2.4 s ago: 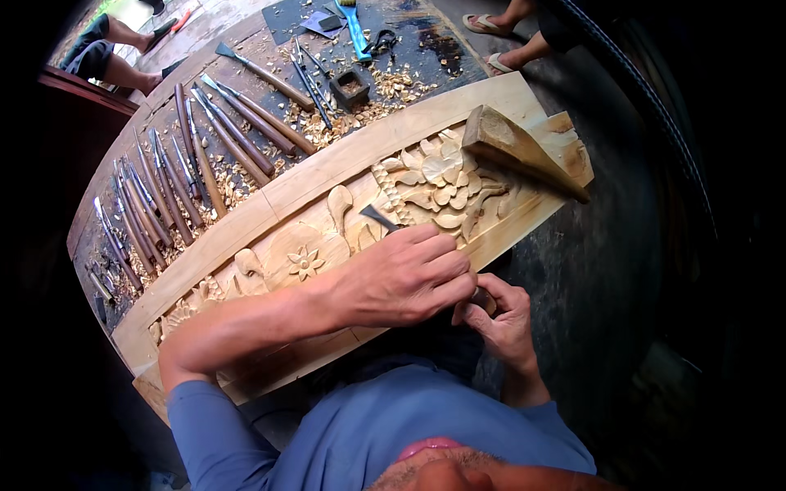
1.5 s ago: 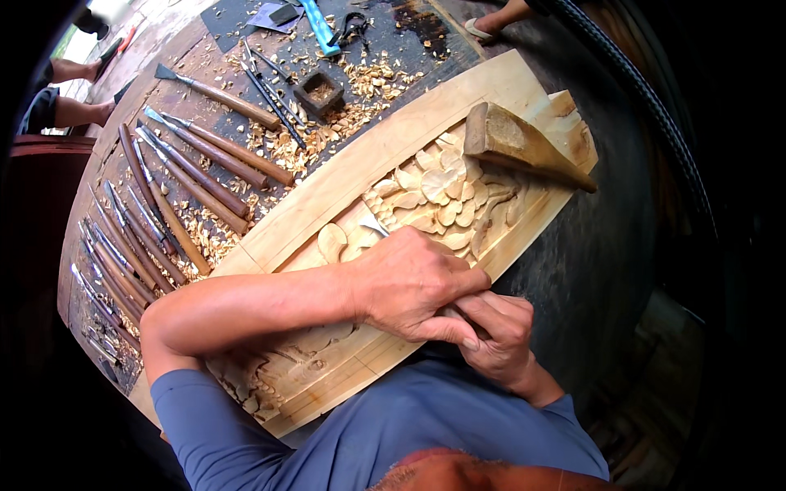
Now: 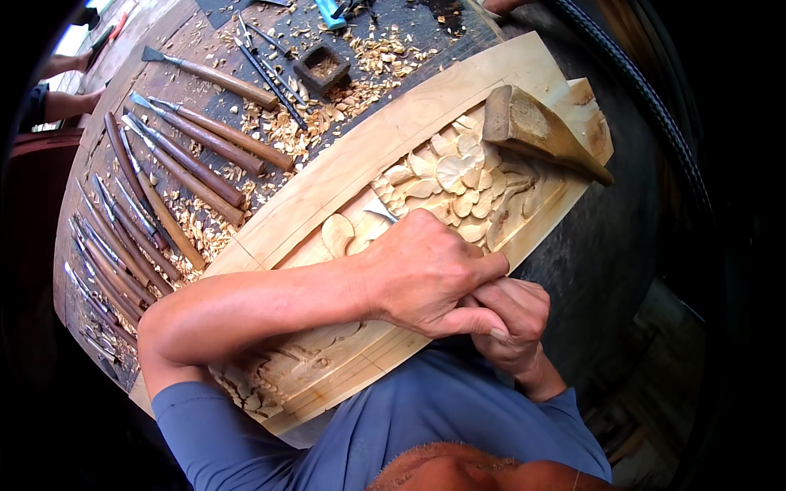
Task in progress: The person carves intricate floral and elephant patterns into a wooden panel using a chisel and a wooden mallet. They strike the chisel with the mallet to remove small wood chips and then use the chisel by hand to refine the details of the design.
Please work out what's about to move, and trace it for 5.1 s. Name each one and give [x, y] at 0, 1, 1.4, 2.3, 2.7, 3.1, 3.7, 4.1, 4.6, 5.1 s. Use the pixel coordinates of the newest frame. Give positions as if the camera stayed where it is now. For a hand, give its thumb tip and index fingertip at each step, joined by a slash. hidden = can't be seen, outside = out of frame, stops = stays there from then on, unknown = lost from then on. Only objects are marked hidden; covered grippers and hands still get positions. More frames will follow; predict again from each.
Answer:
flat chisel with wooden handle: [389, 216] [389, 216] [381, 215] [379, 214] [384, 217] [388, 216] [386, 216] [389, 214] [472, 203] [388, 216]
left hand: [497, 334]/[463, 280] [497, 318]/[462, 275] [499, 310]/[461, 277] [496, 301]/[466, 275] [498, 312]/[465, 282] [505, 303]/[467, 278] [505, 295]/[465, 276] [507, 295]/[466, 275] [495, 353]/[543, 283] [499, 315]/[480, 266]
right hand: [457, 298]/[465, 289] [456, 292]/[460, 287] [456, 293]/[459, 294] [455, 292]/[461, 293] [458, 293]/[466, 295] [462, 288]/[469, 293] [457, 288]/[465, 293] [456, 284]/[467, 289] [499, 280]/[509, 270] [462, 287]/[470, 284]

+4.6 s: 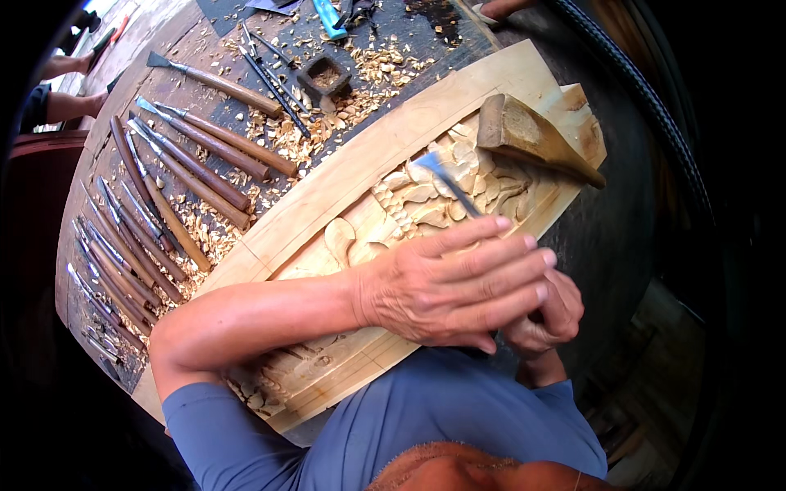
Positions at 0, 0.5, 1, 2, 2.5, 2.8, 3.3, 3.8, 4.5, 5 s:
flat chisel with wooden handle: [469, 207] [389, 219] [382, 213] [380, 207] [387, 227] [386, 223] [379, 212] [422, 278] [380, 52] [253, 276]
left hand: [491, 349]/[535, 282] [494, 313]/[476, 267] [495, 299]/[458, 272] [511, 295]/[482, 256] [498, 314]/[462, 283] [498, 305]/[459, 280] [504, 286]/[454, 272] [506, 398]/[524, 328] [258, 222]/[265, 223] [172, 372]/[186, 314]
right hand: [494, 280]/[504, 271] [460, 287]/[467, 285] [454, 286]/[457, 282] [459, 272]/[468, 273] [454, 299]/[462, 299] [458, 301]/[460, 300] [451, 287]/[452, 285] [488, 384]/[500, 365] [386, 33]/[392, 45] [239, 219]/[245, 199]

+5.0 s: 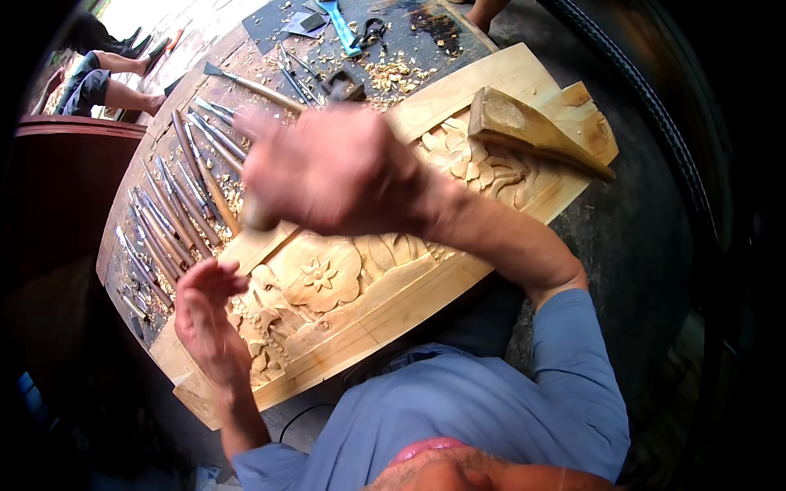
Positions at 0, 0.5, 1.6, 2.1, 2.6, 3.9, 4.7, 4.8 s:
flat chisel with wooden handle: [260, 211] [339, 245] [348, 246] [351, 239] stops
left hand: [186, 297]/[211, 261] [211, 346]/[263, 260] [208, 336]/[279, 276] [210, 311]/[287, 258] [231, 318]/[292, 264] [223, 322]/[282, 275] [241, 324]/[293, 275] [240, 327]/[293, 276]
right hand: [257, 171]/[261, 155] [271, 302]/[255, 281] [279, 306]/[262, 285] [286, 299]/[266, 274] [286, 301]/[281, 279] [288, 306]/[279, 284] [291, 307]/[292, 287] [291, 308]/[294, 290]

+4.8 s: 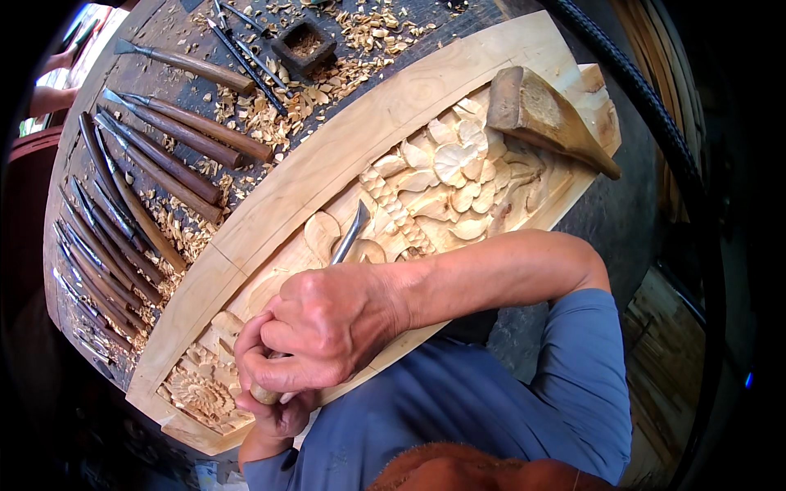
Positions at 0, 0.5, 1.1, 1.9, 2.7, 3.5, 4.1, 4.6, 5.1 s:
flat chisel with wooden handle: [338, 258] [346, 249] [347, 273] [341, 260] [341, 254] [343, 245] [336, 256] [342, 248] [338, 258]
left hand: [224, 407]/[262, 304] [275, 391]/[268, 306] [232, 404]/[241, 310] [233, 406]/[258, 313] [232, 408]/[263, 303] [233, 407]/[261, 298] [226, 420]/[268, 299] [230, 406]/[275, 316] [230, 393]/[252, 305]
right hand: [274, 361]/[273, 343] [288, 358]/[280, 339] [273, 359]/[277, 340] [278, 368]/[271, 341] [284, 383]/[275, 345] [282, 357]/[273, 329] [283, 352]/[264, 337] [286, 364]/[278, 339] [279, 358]/[273, 341]

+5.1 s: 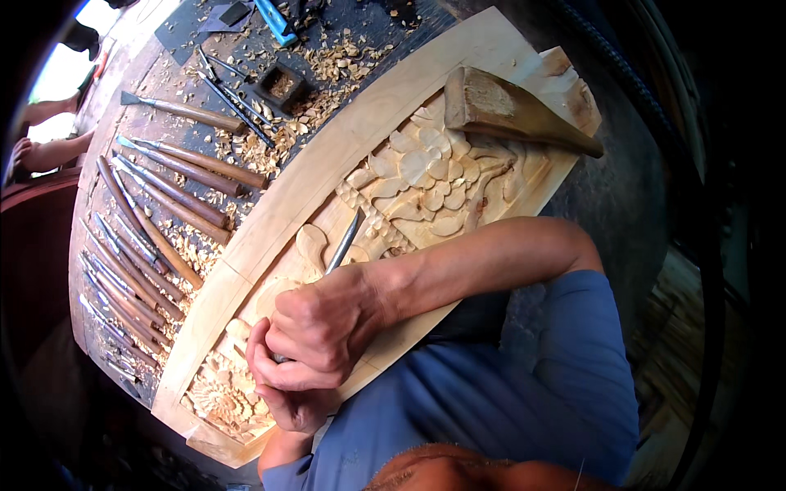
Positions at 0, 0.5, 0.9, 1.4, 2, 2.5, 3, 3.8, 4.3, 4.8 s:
flat chisel with wooden handle: [333, 266] [333, 255] [340, 255] [375, 285] [450, 271] [451, 263] [583, 231] [482, 206] [472, 208] [463, 222]
left hand: [241, 391]/[263, 316] [266, 381]/[267, 313] [294, 374]/[282, 319] [303, 412]/[288, 331] [341, 229]/[327, 225] [353, 212]/[341, 217] [350, 288]/[344, 291] [457, 304]/[441, 220] [459, 304]/[452, 235] [467, 309]/[468, 263]
right hand: [283, 357]/[276, 340] [302, 372]/[298, 341] [324, 371]/[322, 338] [329, 346]/[330, 331] [400, 290]/[414, 265] [401, 282]/[423, 255] [682, 302]/[620, 229] [659, 293]/[531, 243] [654, 301]/[532, 252] [663, 289]/[525, 260]

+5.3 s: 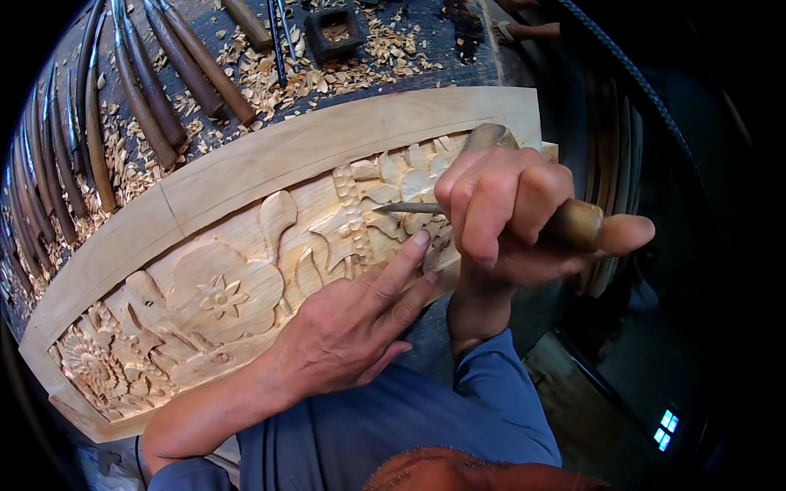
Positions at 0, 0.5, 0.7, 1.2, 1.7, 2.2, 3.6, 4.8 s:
flat chisel with wooden handle: [461, 212] [440, 200] [441, 217] [479, 220] [460, 324] [531, 298] [359, 194] [476, 176]
wooden mallet: [491, 137] [491, 137] [491, 137] [491, 137] [491, 137] [491, 137] [491, 137] [523, 160]
left hand: [393, 338]/[431, 275] [392, 334]/[422, 279] [391, 334]/[420, 281] [387, 331]/[415, 283] [392, 325]/[387, 305] [350, 317]/[332, 317] [457, 204]/[491, 139] [435, 197]/[465, 163]
right hand: [659, 244]/[536, 240] [649, 165]/[520, 206] [662, 229]/[502, 241] [651, 281]/[550, 262] [623, 377]/[532, 352] [667, 307]/[632, 268] [467, 195]/[464, 178] [503, 193]/[537, 147]

